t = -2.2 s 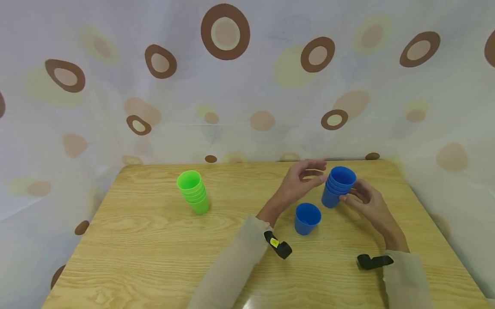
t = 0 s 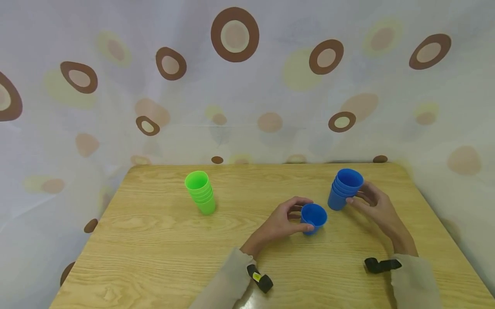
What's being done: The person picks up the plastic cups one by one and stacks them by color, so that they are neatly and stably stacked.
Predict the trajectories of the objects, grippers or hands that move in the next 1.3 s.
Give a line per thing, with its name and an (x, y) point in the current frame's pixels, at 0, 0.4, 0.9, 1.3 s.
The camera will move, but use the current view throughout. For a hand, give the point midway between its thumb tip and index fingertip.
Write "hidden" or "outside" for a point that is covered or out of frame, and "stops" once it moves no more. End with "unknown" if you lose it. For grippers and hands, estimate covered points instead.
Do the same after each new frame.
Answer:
blue plastic cup: (313, 219) (314, 214) (317, 201) hidden
left hand: (315, 212) (316, 206) (318, 194) unknown

